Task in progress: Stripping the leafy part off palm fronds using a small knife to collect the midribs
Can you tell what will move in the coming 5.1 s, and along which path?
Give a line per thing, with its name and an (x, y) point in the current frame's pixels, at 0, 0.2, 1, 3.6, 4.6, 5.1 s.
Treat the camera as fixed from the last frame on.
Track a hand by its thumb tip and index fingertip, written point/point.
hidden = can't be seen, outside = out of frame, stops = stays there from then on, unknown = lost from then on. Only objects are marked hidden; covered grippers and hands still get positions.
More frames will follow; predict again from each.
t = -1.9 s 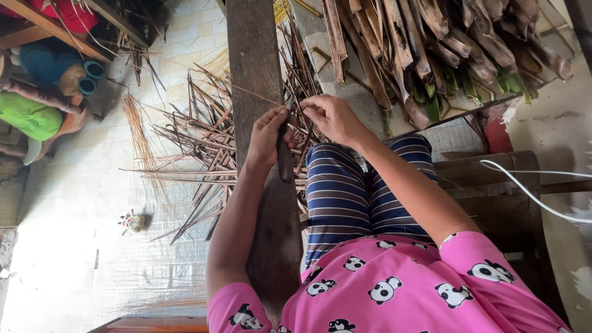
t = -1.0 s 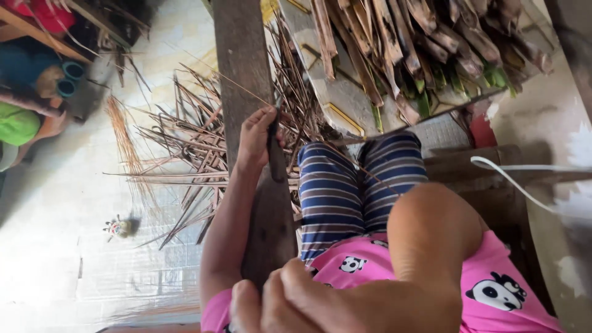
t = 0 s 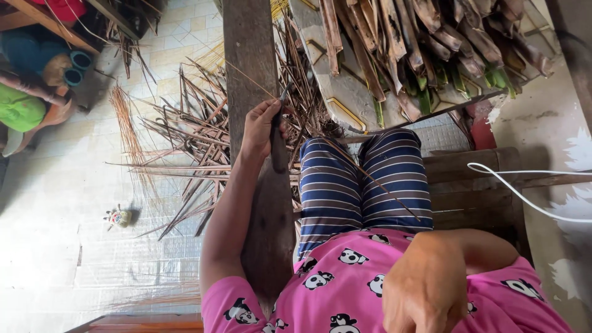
thin palm midrib: (319, 135) (320, 135) (331, 143) (321, 133) stops
right hand: (402, 306)/(383, 331) (419, 304)/(397, 323) outside outside outside unknown

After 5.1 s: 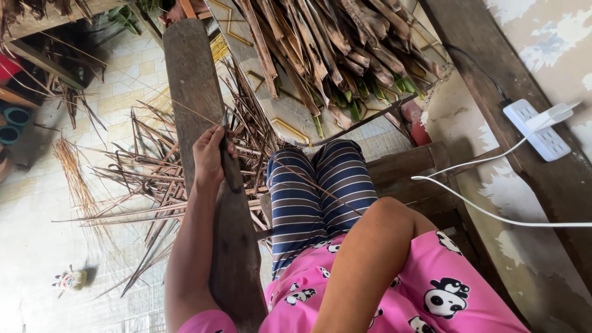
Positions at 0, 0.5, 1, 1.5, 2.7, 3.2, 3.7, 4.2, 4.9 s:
small dark-handled knife: (228, 154) (226, 152) (217, 152) (215, 156) (232, 169) (233, 171) (235, 176) (196, 171) (237, 175)
thin palm midrib: (264, 155) (263, 154) (250, 145) (256, 157) (243, 143) (242, 141) (247, 146) (239, 162) (243, 145)
left hand: (222, 129)/(226, 130) (218, 126)/(223, 127) (207, 128)/(211, 131) (202, 130)/(209, 127) (231, 141)/(235, 132) (239, 149)/(241, 143) (243, 150)/(244, 146) (187, 146)/(188, 142) (240, 146)/(242, 140)

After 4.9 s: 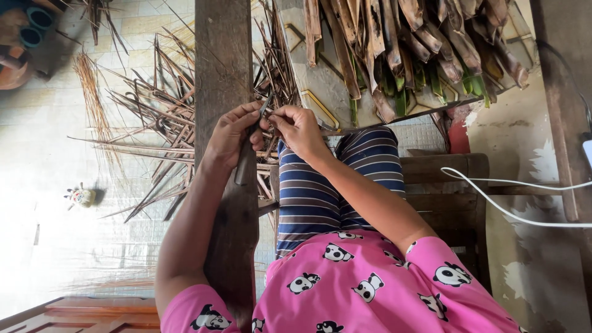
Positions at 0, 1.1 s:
small dark-handled knife: (249, 144) (200, 126)
thin palm midrib: (262, 112) (258, 130)
left hand: (258, 113)/(262, 106) (183, 95)/(183, 84)
right hand: (271, 118)/(267, 119) (321, 169)/(316, 170)

